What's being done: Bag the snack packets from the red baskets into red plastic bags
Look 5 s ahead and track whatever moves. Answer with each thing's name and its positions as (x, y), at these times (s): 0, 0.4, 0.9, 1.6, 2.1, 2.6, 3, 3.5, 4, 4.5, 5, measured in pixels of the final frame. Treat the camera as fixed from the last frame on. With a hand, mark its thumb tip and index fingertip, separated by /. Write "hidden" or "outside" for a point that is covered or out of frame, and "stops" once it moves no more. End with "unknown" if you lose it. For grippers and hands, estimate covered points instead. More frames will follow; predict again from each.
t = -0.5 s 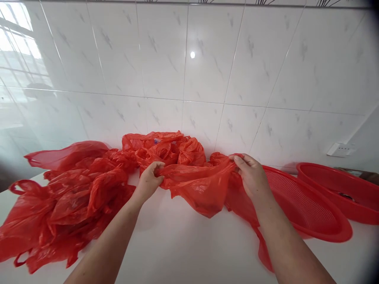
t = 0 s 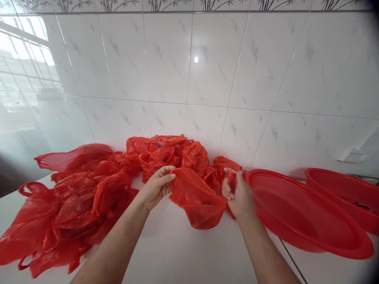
red plastic bag: (199, 199) (194, 199) (198, 207) (192, 209) (193, 205) (190, 211) (192, 206) (194, 213) (195, 220) (194, 230) (198, 226)
left hand: (177, 175)/(175, 170) (168, 171)/(174, 154) (171, 185)/(170, 173) (174, 198)/(170, 189) (171, 196)/(173, 188) (175, 195)/(168, 196) (165, 191)/(159, 190) (172, 225)/(173, 197) (184, 193)/(187, 197) (194, 206)/(193, 207) (205, 223)/(195, 193)
right hand: (239, 170)/(225, 171) (209, 184)/(207, 170) (227, 175)/(219, 166) (213, 216)/(217, 225) (214, 220)/(212, 208) (202, 195)/(200, 194) (220, 189)/(216, 188) (218, 190)/(219, 202) (204, 190)/(199, 198) (188, 203)/(188, 205) (196, 197)/(195, 200)

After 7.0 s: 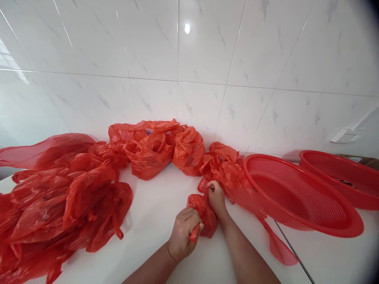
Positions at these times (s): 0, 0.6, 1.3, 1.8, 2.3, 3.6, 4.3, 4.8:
red plastic bag: (203, 215) (205, 217) (6, 170) (40, 209) (4, 215) (4, 215) (4, 215) hidden
red plastic bag: (160, 126) (160, 126) (160, 126) (160, 126) (160, 126) (185, 182) (193, 198) (186, 195)
left hand: (201, 223)/(201, 236) (207, 226)/(204, 205) (21, 171)/(5, 161) (72, 189)/(55, 182) (143, 149)/(143, 138) (179, 193)/(180, 189) (200, 224)/(191, 199) (160, 197)/(163, 196)
right hand: (209, 188)/(208, 186) (206, 188)/(206, 186) (202, 191)/(202, 191) (202, 193)/(200, 192) (202, 193)/(200, 194) (200, 193)/(193, 182) (202, 194)/(201, 194) (207, 192)/(207, 195)

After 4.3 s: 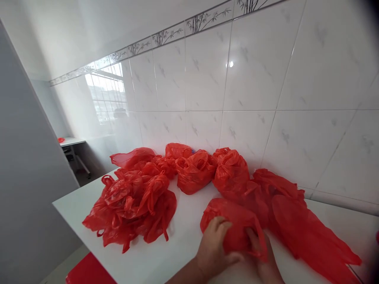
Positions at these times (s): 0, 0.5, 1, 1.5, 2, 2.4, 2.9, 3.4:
red plastic bag: (234, 226) (225, 221) (239, 231) (227, 231) (229, 227) (232, 230) (236, 239) (238, 245)
left hand: (242, 260)/(232, 225) (201, 212)/(203, 212) (213, 224)/(213, 215) (206, 221)/(205, 219) (233, 244)/(239, 248) (215, 233)/(221, 239) (218, 225)/(213, 231) (220, 217)/(217, 217)
right hand: (245, 225)/(243, 225) (252, 225)/(252, 228) (250, 249)/(241, 247) (240, 224)/(231, 226) unknown

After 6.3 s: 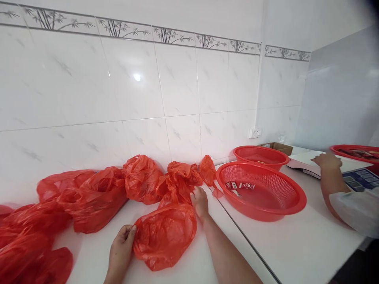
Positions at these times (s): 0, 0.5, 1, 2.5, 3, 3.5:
red plastic bag: (165, 235) hidden hidden (169, 241) stops
handful of snack packets: (245, 186) (245, 186) (245, 186) (244, 201) (235, 194) (225, 185)
right hand: (193, 193)/(194, 186) (185, 185)/(189, 177) (186, 180)/(186, 177) (238, 209)/(236, 190) unknown

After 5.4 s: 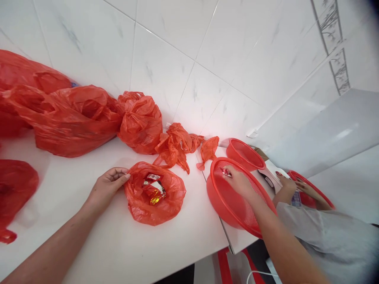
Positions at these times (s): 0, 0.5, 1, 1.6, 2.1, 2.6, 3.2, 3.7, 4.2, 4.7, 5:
red plastic bag: (155, 194) (153, 196) (154, 193) (156, 195) (155, 197) (161, 191) (156, 185) (156, 189) (144, 185) (139, 189) (138, 195)
red and white snack packets: (227, 173) (169, 183) (150, 187) (150, 187) (150, 187) (150, 181) hidden hidden hidden hidden hidden
left hand: (132, 174)/(129, 173) (131, 176)/(128, 174) (133, 174)/(129, 172) (127, 175)/(123, 173) (131, 200)/(131, 177) (125, 165)/(118, 166) (104, 154)/(106, 140) (146, 191)/(141, 162) (124, 163)/(131, 165) (135, 167)/(129, 170) (138, 172)/(136, 170)
right hand: (225, 174)/(222, 172) (169, 191)/(168, 172) (223, 198)/(226, 186) (224, 206)/(226, 194) (180, 208)/(174, 200) (200, 175)/(198, 176) (194, 172)/(194, 158) (172, 181)/(171, 168) (178, 155)/(173, 163) (133, 180)/(140, 154) (133, 176)/(132, 171)

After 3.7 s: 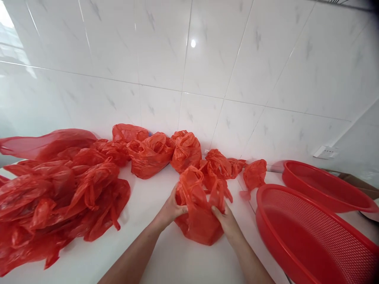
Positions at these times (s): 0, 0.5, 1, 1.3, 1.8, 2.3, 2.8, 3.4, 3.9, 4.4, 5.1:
red plastic bag: (200, 210) (190, 204) (186, 208) (186, 214) (191, 212) (192, 212) (190, 212) (189, 212) (190, 210) (184, 194) (170, 190)
left hand: (192, 209)/(188, 184) (176, 184)/(180, 186) (183, 188)/(179, 190) (185, 193)/(183, 190) (188, 194)/(193, 191) (185, 194)/(188, 192) (186, 195)/(188, 197) (184, 196)/(186, 195) (186, 196)/(188, 193) (166, 183)/(166, 182) (167, 190)/(173, 183)
right hand: (214, 204)/(212, 191) (217, 179)/(213, 186) (182, 198)/(186, 177) (181, 196)/(181, 191) (192, 188)/(190, 186) (191, 194)/(193, 192) (196, 194)/(191, 181) (190, 198)/(187, 186) (195, 192)/(190, 184) (207, 188)/(204, 186) (193, 191)/(191, 194)

